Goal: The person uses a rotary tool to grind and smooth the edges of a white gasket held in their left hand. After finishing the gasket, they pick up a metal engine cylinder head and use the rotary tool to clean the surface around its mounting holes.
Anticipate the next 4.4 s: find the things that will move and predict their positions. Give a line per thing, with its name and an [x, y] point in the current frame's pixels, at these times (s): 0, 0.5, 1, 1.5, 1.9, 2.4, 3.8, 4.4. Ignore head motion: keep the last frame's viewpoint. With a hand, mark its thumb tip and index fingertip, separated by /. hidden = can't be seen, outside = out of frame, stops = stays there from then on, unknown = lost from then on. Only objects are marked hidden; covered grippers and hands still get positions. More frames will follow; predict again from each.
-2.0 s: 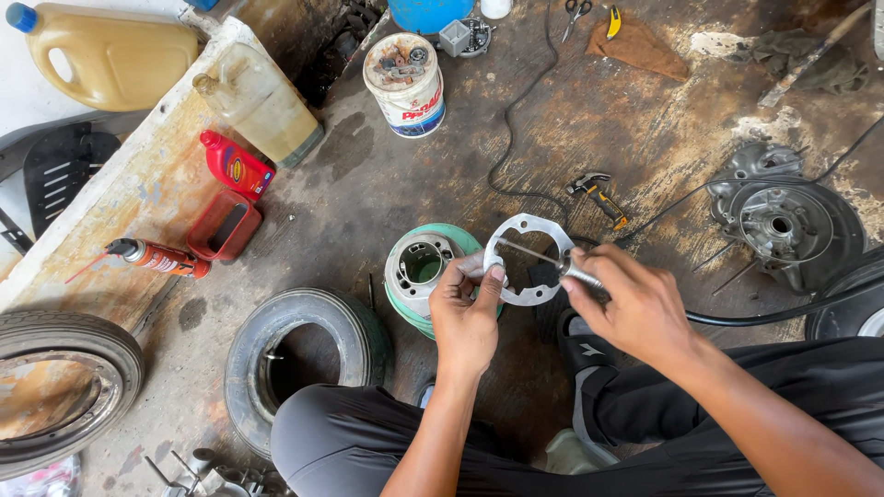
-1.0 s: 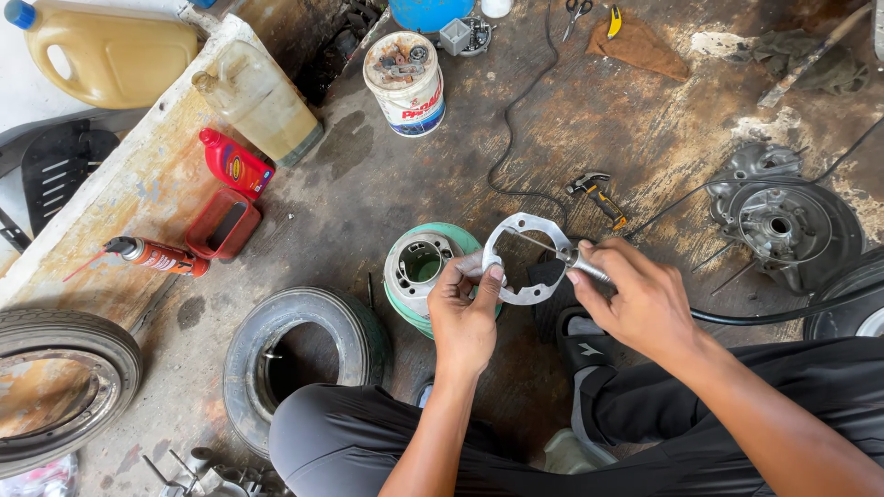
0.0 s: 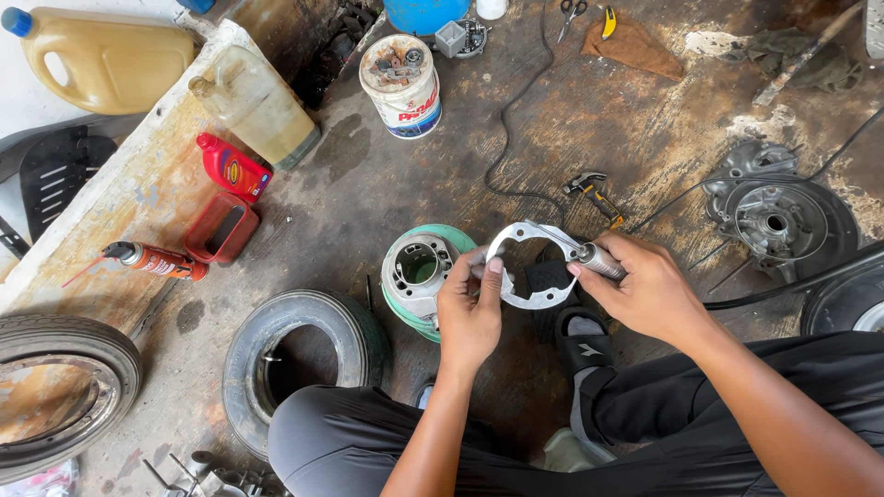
white metal ring gasket: [533, 265] [542, 270] [539, 279] [529, 260] [537, 247] [534, 257] [532, 233] [529, 227]
silver flex-shaft rotary tool: [599, 261] [605, 256] [599, 260] [597, 257] [607, 243] [603, 249] [598, 257] [603, 266]
left hand: [493, 264]/[496, 249] [501, 264]/[511, 267] [503, 261]/[509, 255] [486, 259]/[490, 246] [502, 267]/[494, 238] [498, 257]/[498, 251] [497, 264]/[472, 233] [513, 263]/[513, 252]
right hand: [590, 275]/[589, 261] [594, 272]/[594, 261] [590, 277]/[587, 263] [588, 276]/[585, 260] [593, 262]/[593, 249] [593, 269]/[590, 253] [575, 263]/[577, 246] [575, 265]/[578, 250]

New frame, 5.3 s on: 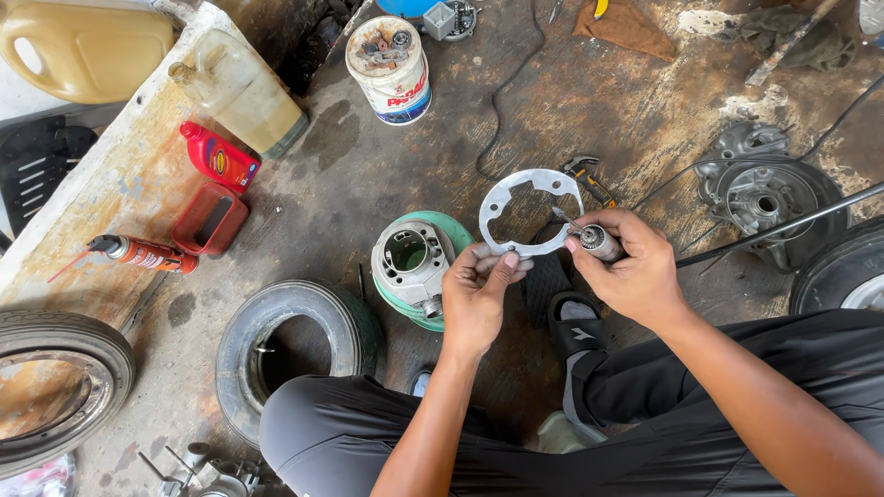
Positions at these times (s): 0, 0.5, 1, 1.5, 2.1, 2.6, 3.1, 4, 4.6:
white metal ring gasket: [530, 213] [531, 216] [521, 236] [522, 238] [419, 225] [429, 200] [460, 209] [469, 206] [469, 216]
silver flex-shaft rotary tool: [599, 242] [599, 245] [592, 248] [589, 245] [584, 189] [539, 186] [528, 183] [548, 202] [551, 223]
left hand: [511, 256]/[510, 251] [503, 250]/[504, 250] [453, 227]/[479, 242] [451, 230]/[466, 218] [377, 234]/[380, 232] [395, 221]/[392, 216] [423, 224]/[422, 218] [429, 239]/[444, 235] [505, 241]/[498, 237]
right hand: [577, 240]/[580, 224] [576, 243]/[579, 228] [573, 256]/[569, 236] [575, 258]/[572, 240] [566, 205]/[580, 180] [516, 198]/[519, 178] [508, 200]/[504, 187] [523, 215]/[527, 192] [525, 231]/[530, 209]

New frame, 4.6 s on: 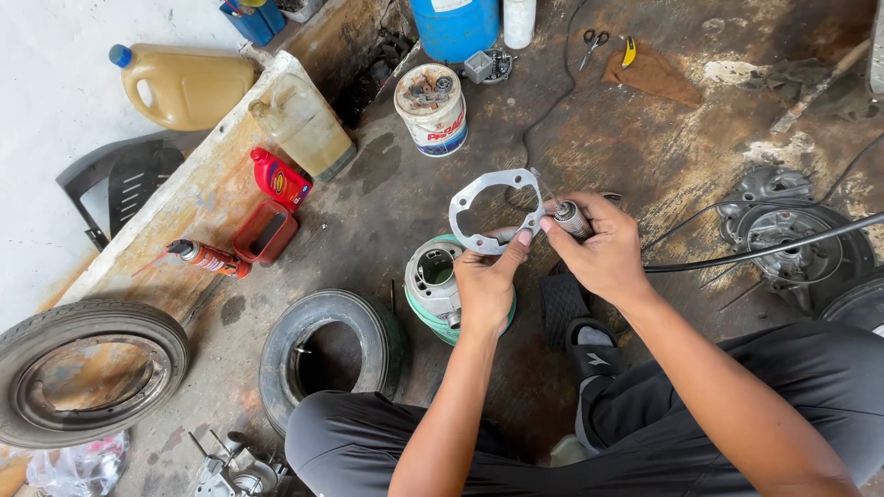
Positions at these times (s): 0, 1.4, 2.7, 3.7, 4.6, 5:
white metal ring gasket: [496, 211] [508, 210] [508, 257] [515, 253] [533, 266] [532, 256]
left hand: [528, 235]/[522, 232] [483, 233]/[484, 234] [492, 228]/[497, 230] [503, 231]/[511, 236] [533, 247]/[539, 246] [529, 243]/[533, 241]
right hand: [547, 226]/[552, 206] [559, 223]/[563, 205] [552, 249]/[548, 226] [558, 245]/[559, 226] [566, 247]/[559, 229] [562, 236]/[563, 223]

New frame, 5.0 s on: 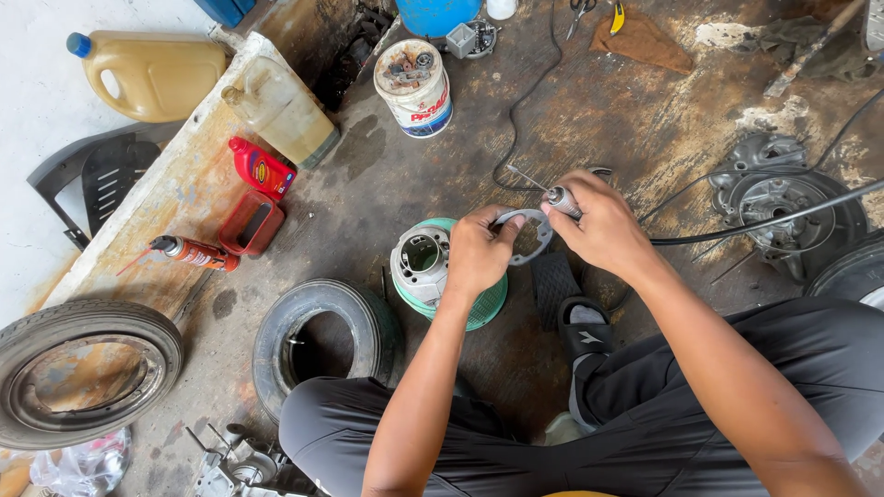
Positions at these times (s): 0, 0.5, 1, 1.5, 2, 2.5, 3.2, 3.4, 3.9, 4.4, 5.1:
white metal ring gasket: [519, 236] [514, 229] [537, 214] [528, 208] [521, 203] [504, 194] [517, 227] stops
silver flex-shaft rotary tool: [565, 202] [591, 195] [644, 198] [639, 182] [639, 176] [636, 175] [637, 182] [594, 202] [580, 209] [575, 220] [582, 223]
finned metal engine cylinder: [421, 261] [421, 261] [421, 261] [421, 261] [421, 261] [421, 261] [421, 261] [421, 261] [441, 269] [423, 255] [431, 257]
left hand: [516, 222]/[520, 220] [507, 218]/[503, 214] [520, 205]/[520, 206] [514, 217]/[512, 218] [510, 218]/[504, 222] [500, 217]/[493, 214] [448, 235]/[442, 216] [397, 253]/[378, 251] [467, 275]/[430, 235] [467, 275]/[426, 243] [476, 284]/[439, 255]
right hand: [549, 214]/[550, 201] [589, 202]/[602, 192] [646, 184]/[644, 183] [629, 171]/[629, 184] [631, 165]/[632, 177] [628, 165]/[630, 177] [635, 178]/[629, 175] [589, 198]/[583, 191] [575, 209]/[567, 195] [566, 223]/[561, 203] [573, 225]/[569, 209]

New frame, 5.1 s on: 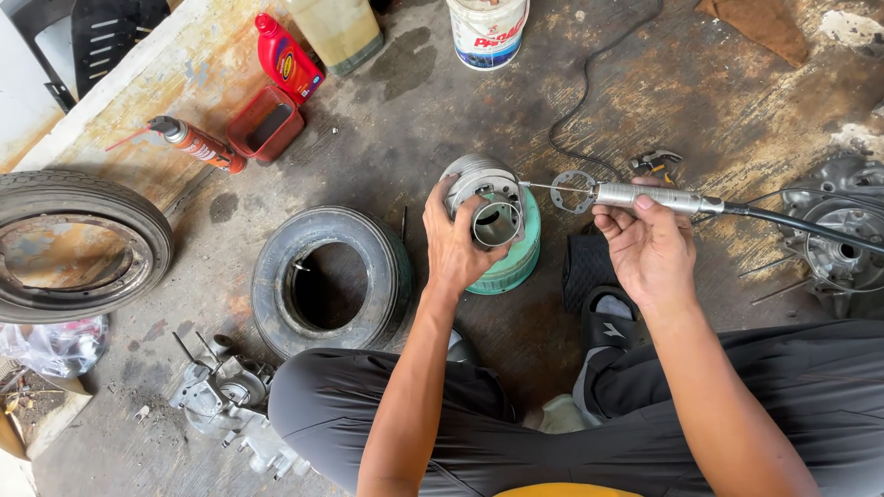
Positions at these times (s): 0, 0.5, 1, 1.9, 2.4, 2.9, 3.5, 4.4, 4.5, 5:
silver flex-shaft rotary tool: [651, 197] [660, 196] [640, 222] [657, 214] [649, 219] [599, 203] [602, 208] [641, 196] [638, 197] [653, 212]
finned metal engine cylinder: [483, 202] [484, 208] [493, 208] [488, 218] [508, 226] [492, 208] [484, 215] [466, 197] [465, 197] [455, 196]
left hand: [513, 239]/[484, 201] [514, 248]/[493, 215] [524, 252]/[485, 225] [519, 288]/[448, 258] [532, 290]/[465, 264] [458, 237]/[434, 202] [426, 208]/[435, 180] [433, 216]/[421, 189] [433, 217]/[419, 188] [426, 212]/[409, 191]
right hand: [641, 198]/[639, 179] [660, 189]/[651, 182] [644, 206]/[637, 221] [673, 200]/[652, 207] [667, 208]/[637, 226] [608, 195]/[590, 209] [617, 194]/[589, 205] [652, 179]/[636, 187] [649, 179]/[633, 190] [666, 188]/[664, 206]

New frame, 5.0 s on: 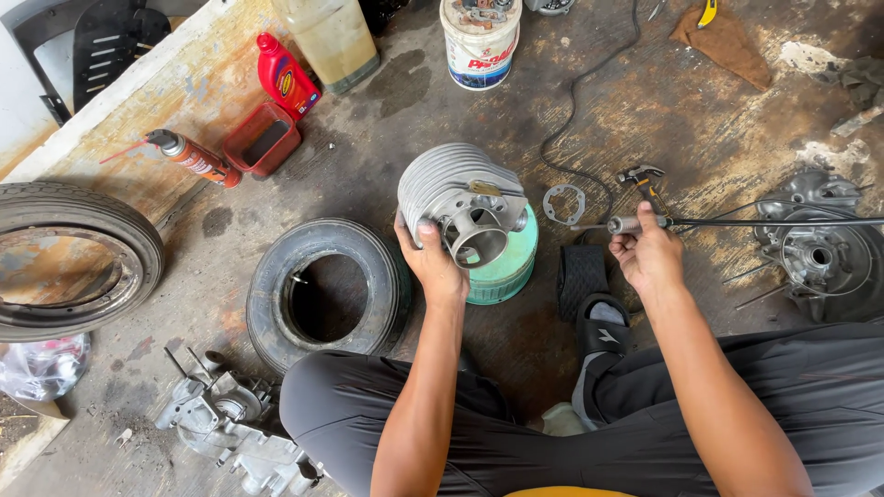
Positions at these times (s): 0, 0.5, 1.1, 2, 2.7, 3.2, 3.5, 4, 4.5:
silver flex-shaft rotary tool: [635, 224] [623, 219] [612, 238] [578, 243] [579, 243] stops
finned metal engine cylinder: [460, 202] [462, 197] [463, 193] [486, 195] [499, 202] [503, 203] stops
left hand: [427, 220]/[407, 201] [432, 207]/[410, 198] [411, 206]/[408, 186] [454, 206]/[435, 177] [479, 214]/[446, 179] stops
right hand: [647, 201]/[644, 218] [631, 224]/[631, 206] [607, 250]/[610, 228] [576, 257]/[573, 233] stops

